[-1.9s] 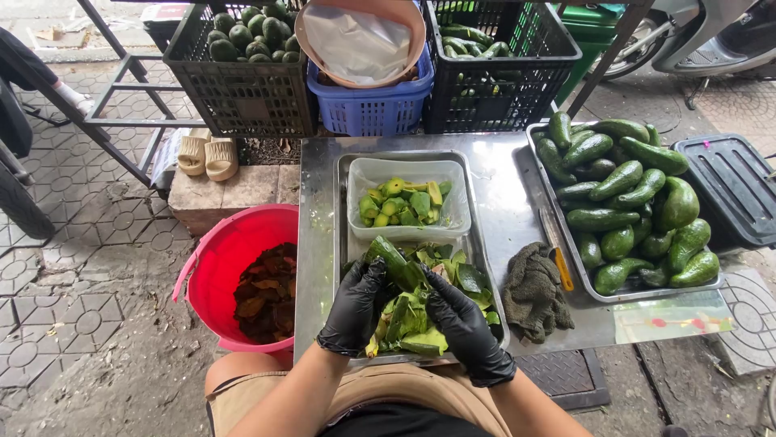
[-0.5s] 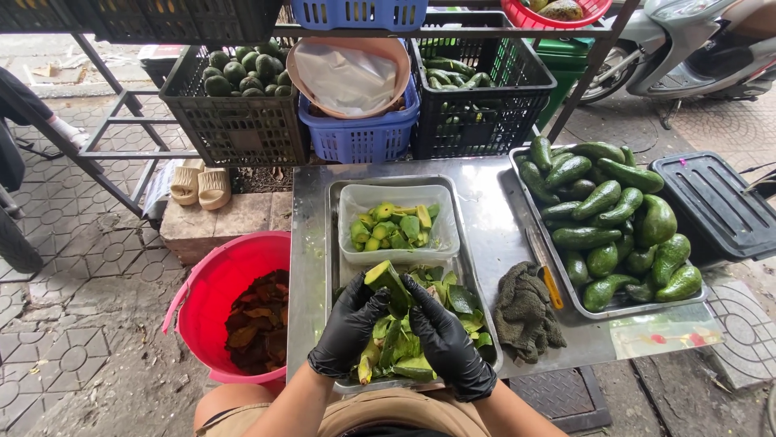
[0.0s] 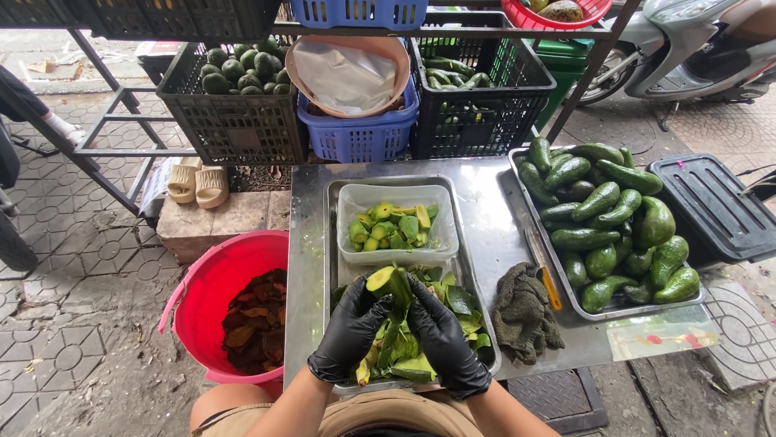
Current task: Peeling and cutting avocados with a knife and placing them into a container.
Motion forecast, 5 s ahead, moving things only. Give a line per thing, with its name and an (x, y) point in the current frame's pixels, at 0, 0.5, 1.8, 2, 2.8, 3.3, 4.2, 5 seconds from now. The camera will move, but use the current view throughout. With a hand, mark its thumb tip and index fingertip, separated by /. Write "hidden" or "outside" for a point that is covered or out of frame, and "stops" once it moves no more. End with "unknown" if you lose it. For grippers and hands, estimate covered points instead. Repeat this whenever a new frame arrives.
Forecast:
knife with yellow handle: (401, 279) (418, 323) (433, 320) (445, 322) (422, 273) (425, 259) (412, 236) (443, 262)
cut avocado half: (389, 286) (384, 295) (388, 298) (375, 282) (393, 239) (391, 223) (391, 219) hidden
cut avocado half: hidden hidden (356, 300) (356, 300) (356, 300) (356, 300) (356, 300) (369, 279)
left hand: (390, 299)/(390, 273) (375, 305)/(381, 280) (386, 299)/(393, 293) (378, 286)/(383, 272) (387, 252)/(391, 236) (386, 226)/(390, 216) (382, 214)/(389, 204) (373, 294)/(358, 272)
right hand: (415, 309)/(408, 282) (417, 303)/(399, 301) (438, 300)/(431, 305) (454, 304)/(446, 316) (410, 253)/(404, 242) (406, 231)/(403, 220) (402, 233)/(409, 210) (443, 279)/(458, 239)

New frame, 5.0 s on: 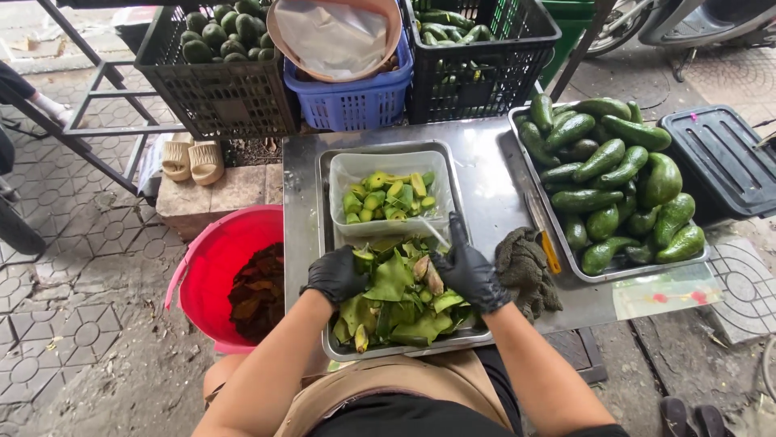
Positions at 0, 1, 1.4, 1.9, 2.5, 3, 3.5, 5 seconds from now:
knife with yellow handle: (439, 238) (421, 265) (412, 279) (413, 267) (430, 307) (402, 286) hidden (395, 274)
cut avocado half: (361, 260) (382, 289) (379, 271) (379, 274) (363, 268) (360, 286) (348, 261) (366, 278)
left hand: (368, 274)/(353, 252) (401, 308)/(388, 271) (376, 271)/(389, 262) (386, 278)/(387, 257) (358, 278)/(364, 264) (384, 303)/(371, 269) (343, 262)/(354, 248) (368, 280)/(378, 259)
right hand: (438, 256)/(453, 214) (416, 288)/(434, 243) (411, 302)/(412, 262) (411, 278)/(403, 257) (424, 289)/(414, 271) (433, 310)/(408, 283) (423, 329)/(399, 301) (404, 303)/(398, 273)

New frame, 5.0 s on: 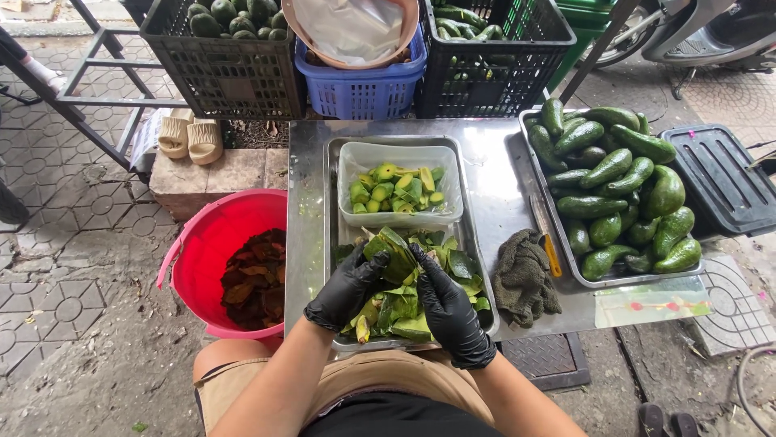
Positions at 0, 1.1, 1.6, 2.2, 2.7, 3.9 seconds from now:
knife with yellow handle: (412, 252) (419, 283) (425, 293) (408, 274) (406, 267) (426, 292)
cut avocado half: (388, 252) (387, 256) (383, 261) (385, 257) (383, 256) (372, 260)
left hand: (381, 258)/(390, 240) (389, 267)/(373, 236) (382, 271)/(382, 234) (388, 264)/(382, 230) (390, 267)/(380, 231) (369, 252)/(383, 243)
right hand: (418, 281)/(416, 251) (418, 276)/(410, 253) (428, 263)/(420, 278) (414, 288)/(412, 252) (412, 284)/(406, 254) (428, 260)/(423, 273)

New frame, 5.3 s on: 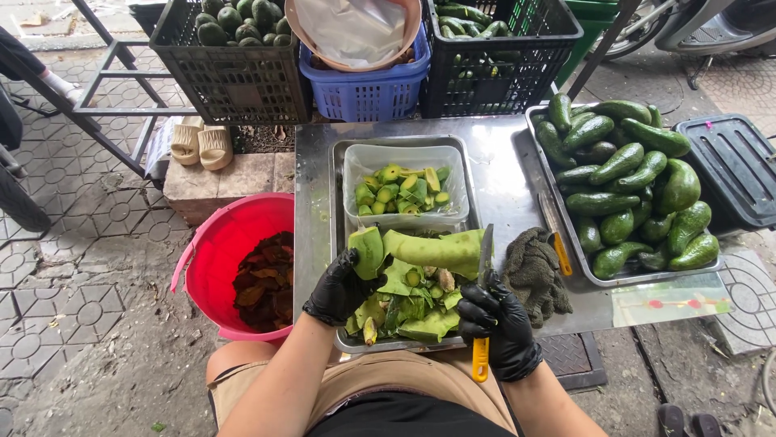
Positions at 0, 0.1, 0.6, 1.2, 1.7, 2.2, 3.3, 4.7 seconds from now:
knife with yellow handle: (483, 301) (487, 302) (432, 269) (427, 264) (416, 281) (424, 270) (436, 231) (429, 217)
cut avocado half: (366, 251) (363, 250) (371, 253) (367, 246) (353, 236) (378, 223) (387, 190) (375, 183)
left hand: (353, 251)/(373, 238) (347, 249)/(369, 237) (363, 252)/(377, 233) (359, 242)/(374, 229) (343, 233)/(359, 224) (392, 241)/(372, 200) (390, 206)/(381, 179) (363, 186)/(368, 168)
right hand: (494, 276)/(495, 299) (497, 279)/(499, 301) (421, 273)/(422, 238) (404, 264)/(406, 253) (416, 291)/(410, 285) (407, 241)/(397, 221) (419, 208)/(412, 180) (425, 195)/(427, 175)

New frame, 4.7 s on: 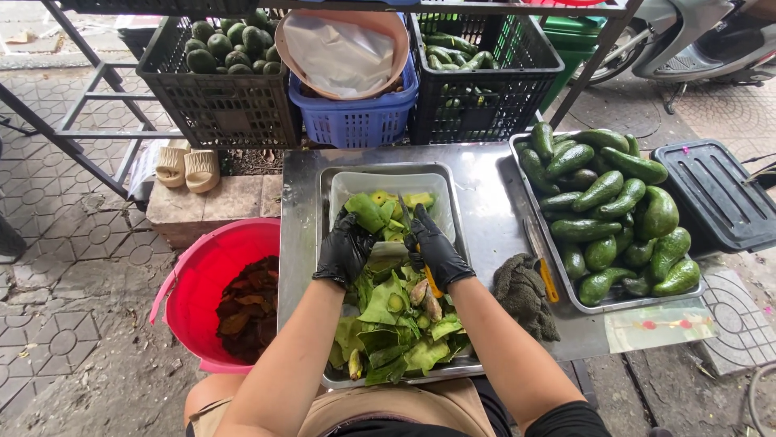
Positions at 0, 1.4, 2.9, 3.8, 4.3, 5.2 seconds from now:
knife with yellow handle: (418, 245) (404, 211) hidden (666, 266) (462, 316) (419, 317)
cut avocado half: (365, 212) (378, 197) hidden hidden hidden hidden
large long green avocado: (657, 214) (657, 214) (657, 214) (665, 219) (378, 250) (393, 287)
left hand: (353, 215)/(358, 198) (374, 206)/(373, 190) (407, 311)/(392, 268) (415, 297)/(405, 268) (416, 280)/(407, 259) (397, 336)/(379, 290)
right hand: (414, 223)/(416, 204) (383, 213)/(390, 194) (657, 253)/(682, 251) (665, 242)/(661, 237) (441, 307)/(439, 271) (405, 302)/(395, 282)

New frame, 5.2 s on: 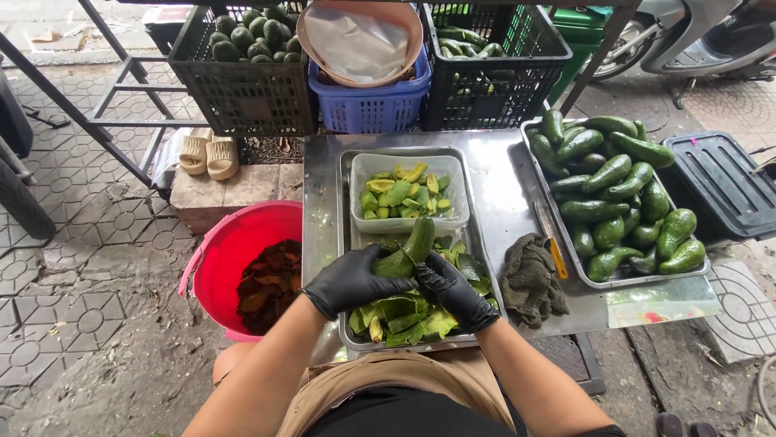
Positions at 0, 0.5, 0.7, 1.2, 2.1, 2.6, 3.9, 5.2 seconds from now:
knife with yellow handle: (430, 282) (435, 298) (433, 288) (460, 278) (431, 275) (444, 294) (447, 287) (434, 272)
large long green avocado: (407, 252) (414, 260) (416, 265) (396, 278) (409, 267) (413, 268) (398, 250) (393, 247)
left hand: (413, 288)/(395, 253) (409, 291)/(385, 244) (409, 276)/(405, 271) (402, 301)/(404, 258) (421, 275)/(426, 260) (417, 275)/(416, 257) (407, 268)/(404, 247) (395, 261)/(395, 236)
right hand: (418, 267)/(408, 251) (421, 268)/(418, 258) (425, 273)/(421, 264) (469, 253)/(463, 277) (433, 282)/(429, 254) (438, 265)/(430, 252) (451, 278)/(434, 257) (456, 299)/(435, 262)

